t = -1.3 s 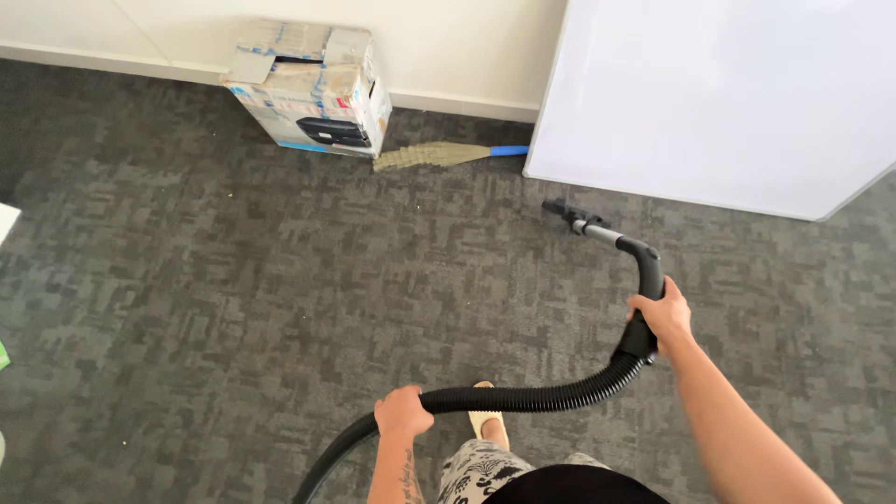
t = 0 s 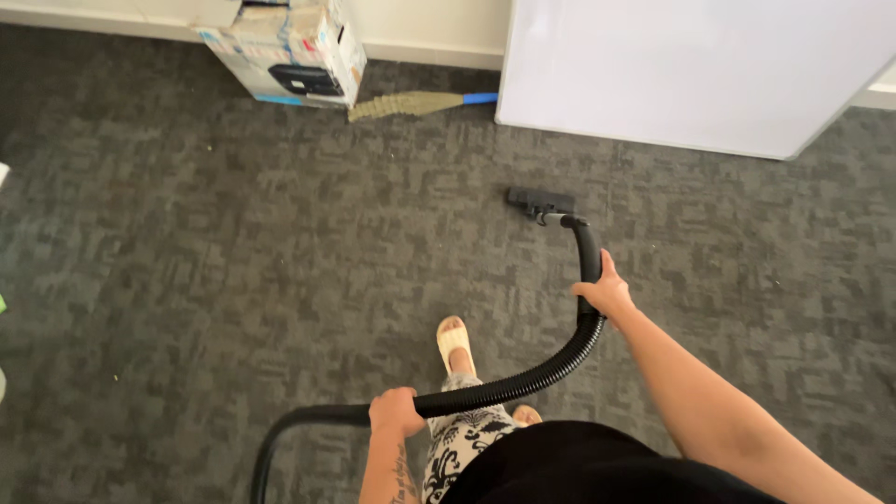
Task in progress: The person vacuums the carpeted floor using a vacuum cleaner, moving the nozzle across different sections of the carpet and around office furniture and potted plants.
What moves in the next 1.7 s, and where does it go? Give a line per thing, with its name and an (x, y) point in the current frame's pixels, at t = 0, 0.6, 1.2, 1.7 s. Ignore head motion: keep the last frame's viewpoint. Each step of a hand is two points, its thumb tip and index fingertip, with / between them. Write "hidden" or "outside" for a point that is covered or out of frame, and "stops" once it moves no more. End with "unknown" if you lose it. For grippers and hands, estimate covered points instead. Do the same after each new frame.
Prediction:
black vacuum hose with wand and floor nozzle: (563, 361) (571, 419) outside outside
left hand: (415, 417)/(415, 403) (411, 468)/(407, 443) (355, 450)/(374, 442) outside
right hand: (572, 290)/(605, 246) (584, 340)/(608, 311) (607, 436)/(630, 404) outside

